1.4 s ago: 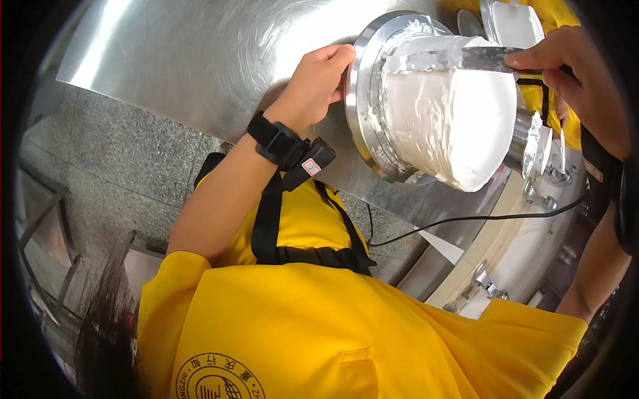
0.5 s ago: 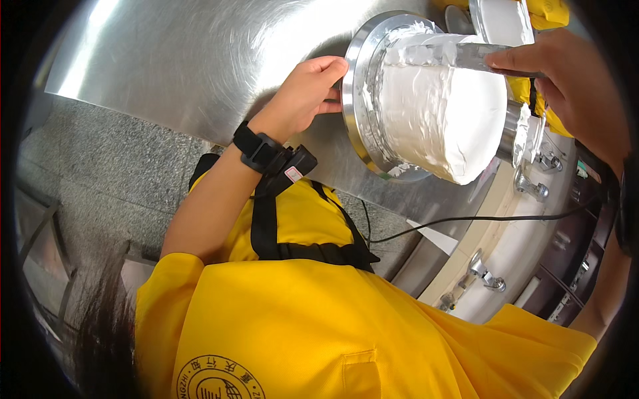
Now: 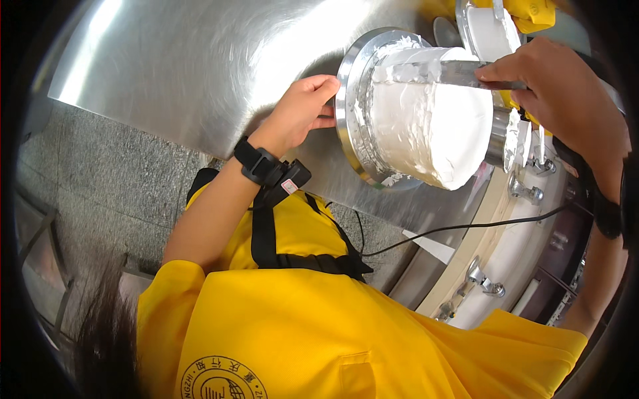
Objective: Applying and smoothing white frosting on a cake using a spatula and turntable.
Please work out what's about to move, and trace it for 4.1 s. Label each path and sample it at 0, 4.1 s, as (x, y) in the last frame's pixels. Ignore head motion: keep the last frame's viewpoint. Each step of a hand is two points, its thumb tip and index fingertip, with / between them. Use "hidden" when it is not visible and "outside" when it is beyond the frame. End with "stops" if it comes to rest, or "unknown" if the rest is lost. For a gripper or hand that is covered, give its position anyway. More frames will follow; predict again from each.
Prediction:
metal icing spatula with black handle: (464, 74) (467, 150)
metal cake turntable: (370, 108) (380, 119)
left hand: (338, 81)/(348, 87) (348, 92)/(355, 97)
right hand: (516, 93)/(492, 72) (523, 169)/(498, 150)

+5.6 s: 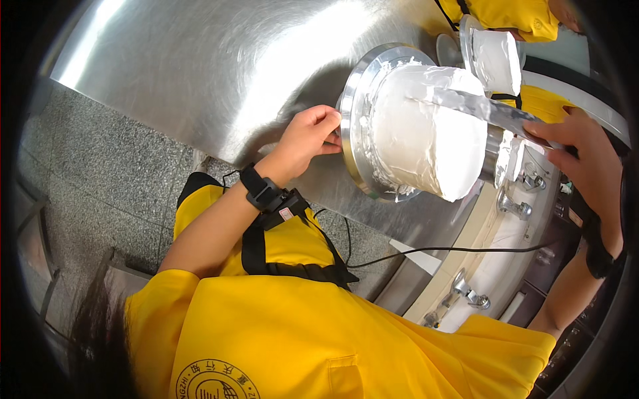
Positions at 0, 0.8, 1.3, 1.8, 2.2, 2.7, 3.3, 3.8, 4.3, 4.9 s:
metal icing spatula with black handle: (501, 115) (486, 75) (479, 72) (464, 95) (468, 103) (467, 110) (459, 128) (456, 135) (457, 155) (463, 81)
left hand: (338, 113)/(346, 122) (341, 118)/(346, 125) (340, 122)/(346, 130) (342, 118)/(348, 125) (354, 122)/(359, 131) (350, 115)/(356, 120) (348, 124)/(354, 130) (344, 118)/(349, 124) (347, 132)/(353, 138) (351, 138)/(358, 140)
right hand: (558, 151)/(541, 129) (536, 96)/(518, 80) (529, 93)/(513, 79) (520, 118)/(504, 102) (525, 125)/(509, 109) (525, 134)/(509, 119) (514, 153)/(496, 136) (507, 161)/(494, 148) (481, 158)/(466, 145) (512, 86)/(503, 76)

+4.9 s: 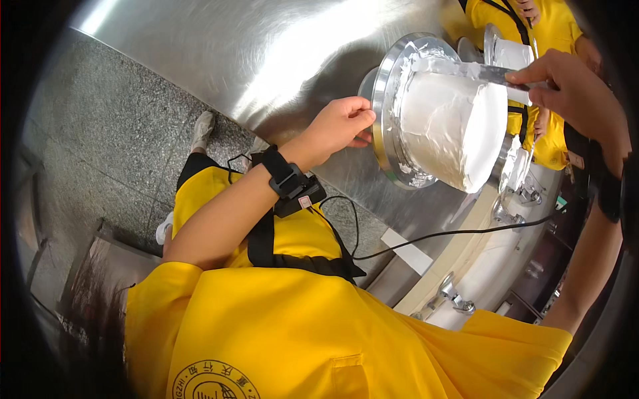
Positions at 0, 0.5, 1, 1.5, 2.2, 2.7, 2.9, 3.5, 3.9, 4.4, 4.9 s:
metal icing spatula with black handle: (492, 75) (496, 75) (524, 237) (497, 211) (461, 179) (479, 213) (496, 189) (476, 185) (458, 215) (499, 210) (503, 193)
metal cake turntable: (398, 112) (397, 114) (389, 103) stops
left hand: (375, 115)/(380, 119) (371, 121)/(373, 128) (356, 112)/(354, 115) (327, 97)/(329, 97) (297, 46)/(298, 46) (291, 33)/(291, 32) (275, 37)/(276, 34) (274, 41)/(275, 38) (290, 35)/(290, 34) (252, 37)/(255, 32) (242, 52)/(243, 45)
right hand: (536, 86)/(529, 76) (550, 130)/(534, 102) (506, 256)/(520, 241) (488, 209)/(489, 206) (455, 182)/(450, 175) (466, 211)/(468, 208) (479, 190)/(490, 192) (459, 195)/(465, 194) (440, 228)/(445, 227) (498, 224)/(497, 222) (508, 208)/(507, 206)

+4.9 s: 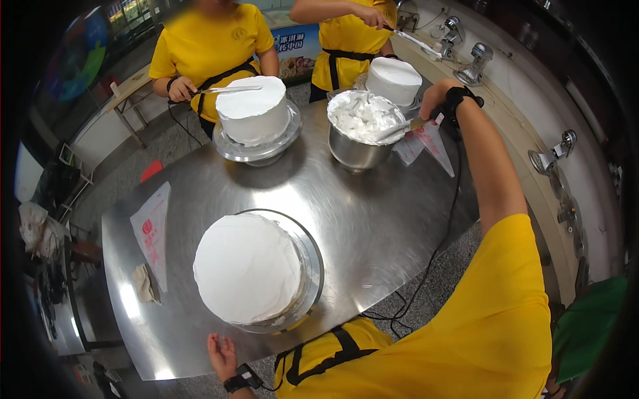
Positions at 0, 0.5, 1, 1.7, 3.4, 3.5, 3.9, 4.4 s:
metal icing spatula with black handle: (409, 126) (409, 147) (345, 294) (274, 338) (227, 294) (228, 296) (206, 292) (213, 307)
left hand: (210, 340)/(209, 334) (210, 332)/(210, 326) (223, 311)/(231, 304) (242, 319)/(248, 312) stops
right hand: (429, 121)/(430, 118) (419, 152)/(417, 159) (368, 330)/(366, 339) (298, 368)/(287, 351) (221, 295)/(216, 295) (219, 296)/(215, 298) (191, 299)/(187, 291) (182, 298)/(189, 285)

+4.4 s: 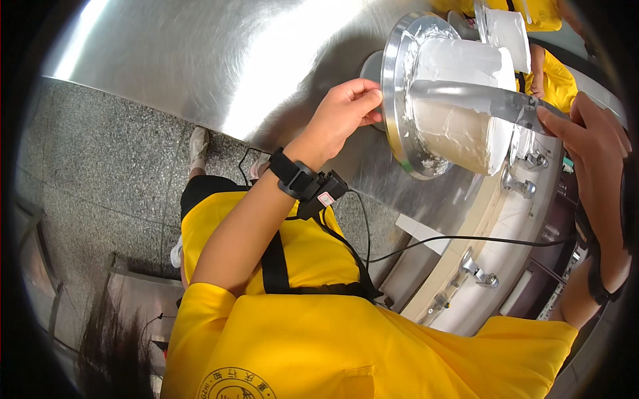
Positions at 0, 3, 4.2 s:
metal icing spatula with black handle: (514, 108) hidden (390, 152)
left hand: (373, 89)/(380, 92) (373, 94)/(378, 100) (365, 114)/(368, 116)

